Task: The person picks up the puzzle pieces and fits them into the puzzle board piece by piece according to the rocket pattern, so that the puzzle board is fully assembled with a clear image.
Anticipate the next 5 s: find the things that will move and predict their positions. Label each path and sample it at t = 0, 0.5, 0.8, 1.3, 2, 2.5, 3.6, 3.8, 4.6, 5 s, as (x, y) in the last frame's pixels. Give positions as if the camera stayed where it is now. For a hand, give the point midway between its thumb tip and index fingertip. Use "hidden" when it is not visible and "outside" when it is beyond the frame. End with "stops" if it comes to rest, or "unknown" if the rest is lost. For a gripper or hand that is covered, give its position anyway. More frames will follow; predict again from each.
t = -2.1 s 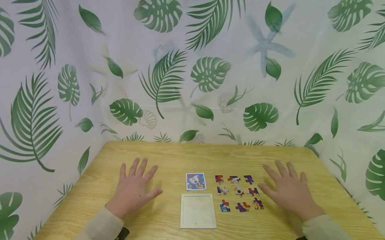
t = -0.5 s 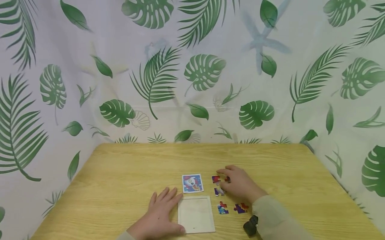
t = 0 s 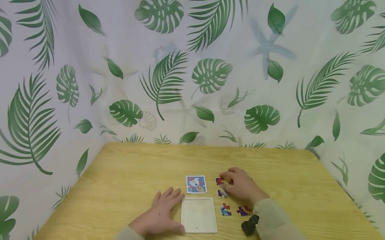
red and purple corner puzzle piece: (220, 181) (219, 182) (219, 180) (218, 179) (209, 183) (195, 196) (188, 201) stops
right hand: (226, 175) (224, 176) (224, 176) (223, 175) (215, 180) (202, 191) (198, 199) (198, 196) (216, 179) (233, 172)

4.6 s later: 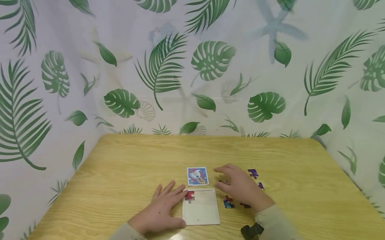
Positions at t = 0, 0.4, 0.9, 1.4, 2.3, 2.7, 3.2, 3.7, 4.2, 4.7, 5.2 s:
red, white and purple edge puzzle piece: (237, 173) (237, 173) (237, 173) (237, 173) (237, 173) (237, 173) (236, 173) (214, 181) (200, 193) stops
right hand: (218, 172) (236, 165) (246, 163) (243, 167) (242, 168) (242, 168) (241, 167) (221, 175) (208, 187) stops

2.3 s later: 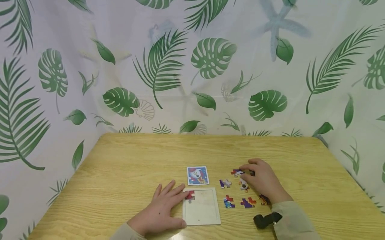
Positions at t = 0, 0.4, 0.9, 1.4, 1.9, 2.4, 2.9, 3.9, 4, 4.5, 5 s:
red, white and purple edge puzzle piece: (238, 172) (238, 172) (236, 172) (214, 180) (200, 193) stops
right hand: (243, 167) (243, 167) (241, 167) (221, 175) (208, 186) (207, 188) (207, 188) (213, 181) (218, 176) (241, 165) (254, 163)

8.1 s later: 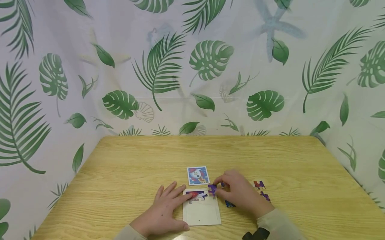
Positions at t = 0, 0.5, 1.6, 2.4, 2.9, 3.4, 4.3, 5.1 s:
white and blue edge puzzle piece: (226, 183) (226, 183) (226, 183) (226, 183) (226, 183) (226, 183) (226, 184) (215, 189)
right hand: (218, 182) (215, 188) (214, 189) (231, 176) (232, 177) (230, 179) (231, 179) (221, 184)

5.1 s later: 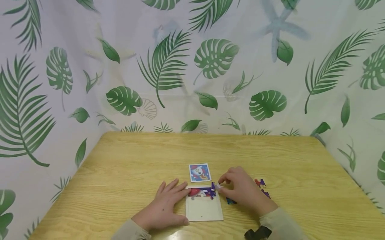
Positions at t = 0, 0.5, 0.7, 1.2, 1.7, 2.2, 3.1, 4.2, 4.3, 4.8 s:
white and blue edge puzzle piece: (217, 187) (201, 195) (196, 199) stops
right hand: (222, 181) (209, 191) (204, 193) (203, 194) (205, 201) (208, 197) (242, 173) (248, 175) stops

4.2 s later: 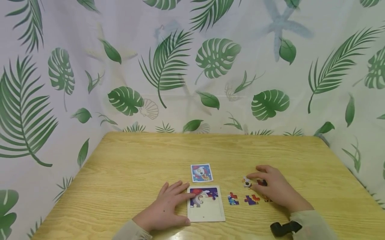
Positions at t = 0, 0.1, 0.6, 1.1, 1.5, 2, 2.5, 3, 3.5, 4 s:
white puzzle piece with black nose: (247, 183) (247, 183) (247, 183) (245, 182) (229, 186) (208, 200) (204, 201) stops
right hand: (250, 176) (250, 176) (249, 176) (247, 177) (233, 182) (215, 193) (212, 195) (212, 195) (212, 195) (225, 182)

